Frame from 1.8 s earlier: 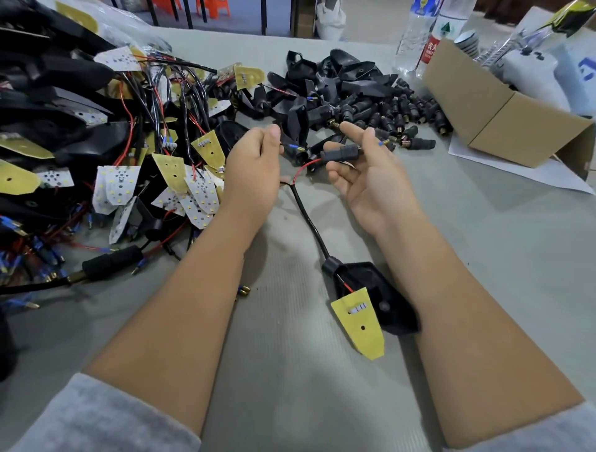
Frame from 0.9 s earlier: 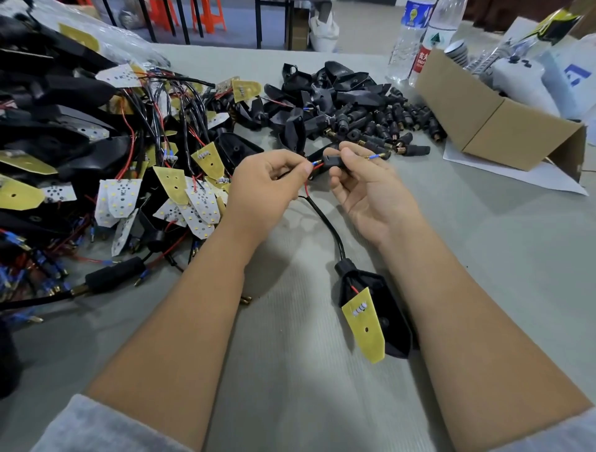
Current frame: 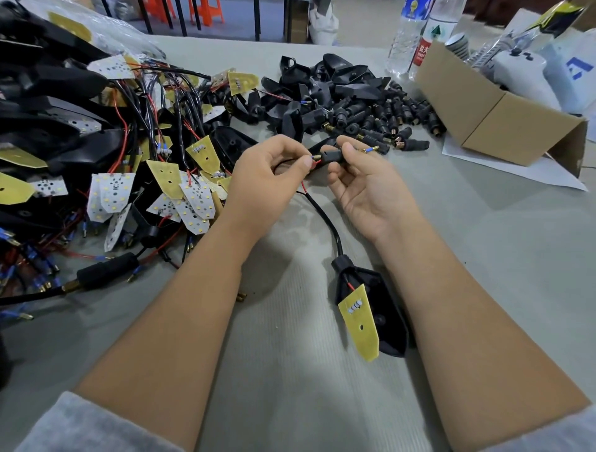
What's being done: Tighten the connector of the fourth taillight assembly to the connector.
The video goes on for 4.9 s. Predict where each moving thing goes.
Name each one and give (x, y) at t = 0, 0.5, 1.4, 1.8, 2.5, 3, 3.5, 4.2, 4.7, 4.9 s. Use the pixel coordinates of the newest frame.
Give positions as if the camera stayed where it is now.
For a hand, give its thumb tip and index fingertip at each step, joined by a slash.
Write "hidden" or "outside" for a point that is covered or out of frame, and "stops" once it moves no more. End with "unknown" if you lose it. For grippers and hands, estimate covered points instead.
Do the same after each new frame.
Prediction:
black taillight housing with wired LED board: (372, 309) (375, 315) (378, 312) (380, 309) (379, 312) (387, 330) stops
right hand: (339, 149)/(337, 141) (336, 150)/(334, 137) (338, 146)/(334, 133) (332, 150)/(325, 144) (338, 141)/(339, 144) (331, 147)/(332, 136) (327, 151)/(329, 141) stops

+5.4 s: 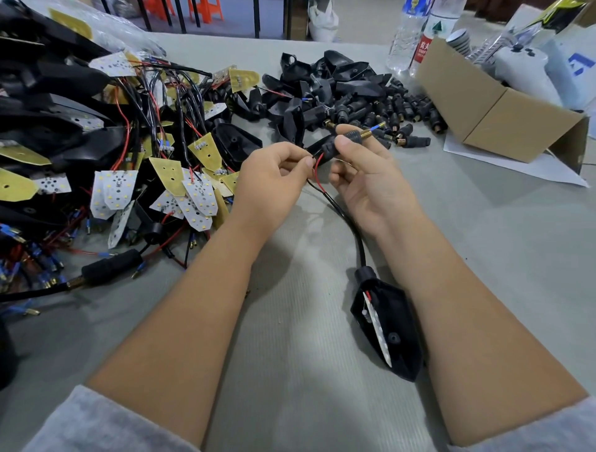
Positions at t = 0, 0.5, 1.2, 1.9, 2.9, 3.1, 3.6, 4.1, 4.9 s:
black taillight housing with wired LED board: (389, 326) (389, 324) (373, 310) (360, 299) (328, 279) (327, 277) (325, 275) (324, 273) (324, 269)
black rubber connector stem with brass thread: (342, 143) (343, 142) (338, 145) (348, 142) (332, 151) (328, 152) (355, 136) (342, 138) (341, 143)
left hand: (306, 160)/(314, 163) (319, 164)/(326, 170) (311, 161)/(316, 153) (308, 166)/(311, 161) (301, 161)/(306, 149) (305, 161)/(304, 150) (318, 166)/(318, 171) (317, 169)/(319, 174) (319, 165)/(326, 174)
right hand: (333, 143)/(336, 132) (342, 135)/(337, 133) (345, 130)/(335, 136) (356, 126)/(344, 133) (340, 126)/(331, 149) (332, 131)/(325, 153) (344, 133)/(344, 135) (329, 134)/(334, 154) (328, 139)/(323, 152)

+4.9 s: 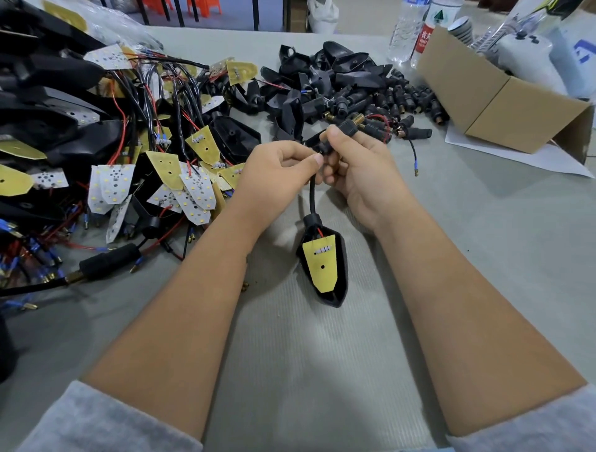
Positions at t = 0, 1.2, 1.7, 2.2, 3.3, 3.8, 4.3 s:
black taillight housing with wired LED board: (323, 263) (300, 221) (302, 197) (297, 172) (292, 163) (292, 160) (299, 161)
black rubber connector stem with brass thread: (340, 134) (349, 132) (355, 127) (363, 126) hidden hidden hidden
left hand: (317, 156)/(324, 166) (319, 163)/(328, 188) (312, 140)/(332, 154) (298, 138)/(319, 141) (296, 163)/(297, 128) (296, 160)/(294, 130) (296, 152)/(311, 130)
right hand: (326, 130)/(321, 143) (336, 123)/(334, 144) (342, 117)/(336, 137) (353, 114)/(346, 129) (315, 154)/(306, 142) (323, 165)/(308, 158) (327, 157)/(339, 152)

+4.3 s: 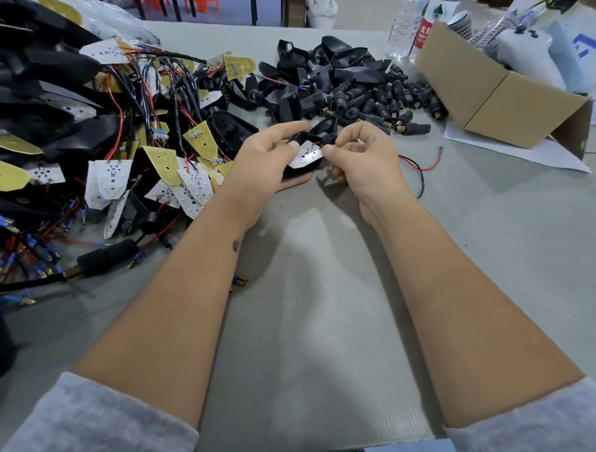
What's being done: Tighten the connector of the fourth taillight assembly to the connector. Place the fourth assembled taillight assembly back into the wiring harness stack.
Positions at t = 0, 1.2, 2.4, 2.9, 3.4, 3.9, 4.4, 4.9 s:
black taillight housing with wired LED board: (298, 157) (279, 148) (233, 116) (231, 103) (226, 108) (214, 117) (215, 109) (213, 103)
black rubber connector stem with brass thread: hidden (334, 147) (298, 138) (290, 139) (286, 141) (284, 136) (285, 139) (279, 137)
left hand: (295, 147)/(311, 125) (281, 145)/(280, 120) (219, 104)/(229, 117) (255, 112)/(252, 112) (264, 124)/(240, 110) (255, 123)/(230, 114) (266, 122)/(250, 117) (261, 121)/(264, 119)
right hand: (326, 152)/(338, 147) (345, 157)/(333, 135) (322, 149)/(323, 158) (317, 149)/(317, 158) (313, 150)/(313, 159) (311, 146)/(309, 159) (306, 149)/(307, 161) (304, 153)/(299, 163)

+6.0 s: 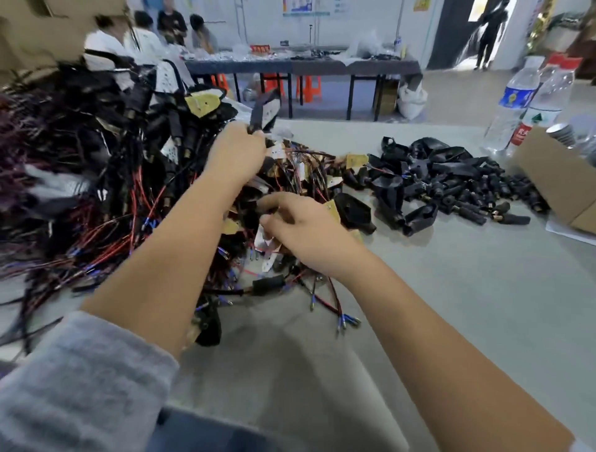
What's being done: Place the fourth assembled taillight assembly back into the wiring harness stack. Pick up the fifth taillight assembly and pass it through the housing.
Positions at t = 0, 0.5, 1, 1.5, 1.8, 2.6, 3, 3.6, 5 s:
yellow and white LED board with cable: hidden hidden hidden (389, 210) (458, 206) (525, 203) (521, 190) (577, 217) (579, 280)
black plastic taillight housing shell: (420, 218) (420, 218) (420, 218) (420, 218) (420, 218) (420, 218) (420, 218) (420, 218) (395, 231)
left hand: (256, 132)/(258, 145) (236, 150)/(230, 135) (382, 211)/(397, 215) (382, 210)/(392, 194) (376, 210)/(375, 206) (405, 221)/(410, 222) (406, 227)/(413, 230) (391, 223)/(396, 226) (402, 236)/(406, 225)
right hand: (261, 215)/(255, 204) (319, 234)/(309, 243) (356, 264)/(353, 253) (391, 232)/(383, 222) (453, 209)/(462, 198) (484, 198)/(464, 198) (468, 198)/(453, 201) (437, 205)/(425, 207) (407, 223)/(405, 221)

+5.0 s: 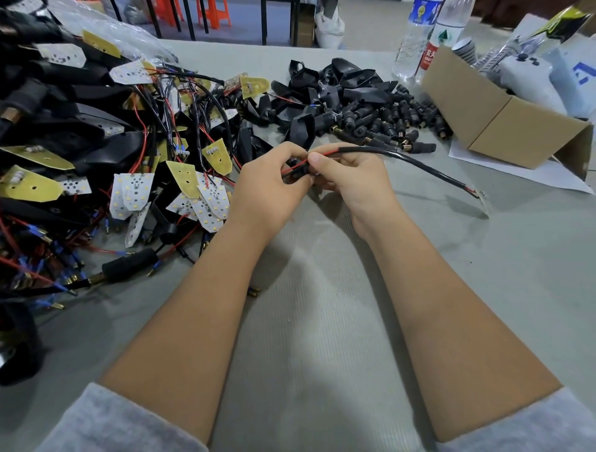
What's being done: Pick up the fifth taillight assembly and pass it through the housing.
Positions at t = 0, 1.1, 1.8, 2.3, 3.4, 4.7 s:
yellow and white LED board with cable: (483, 204) (513, 207) (506, 203) (503, 214) (442, 189) (394, 134)
black plastic taillight housing shell: (298, 171) (311, 143) (309, 139) (311, 142) (309, 144) (328, 139)
left hand: (309, 177)/(313, 162) (291, 167)/(284, 153) (287, 160)/(277, 145) (284, 159)/(283, 140) (250, 123)/(265, 110) (289, 140)/(304, 130)
right hand: (312, 160)/(310, 157) (335, 143)/(333, 144) (330, 150)/(324, 150) (328, 149)/(323, 147) (339, 141)/(337, 144) (320, 142)/(318, 163)

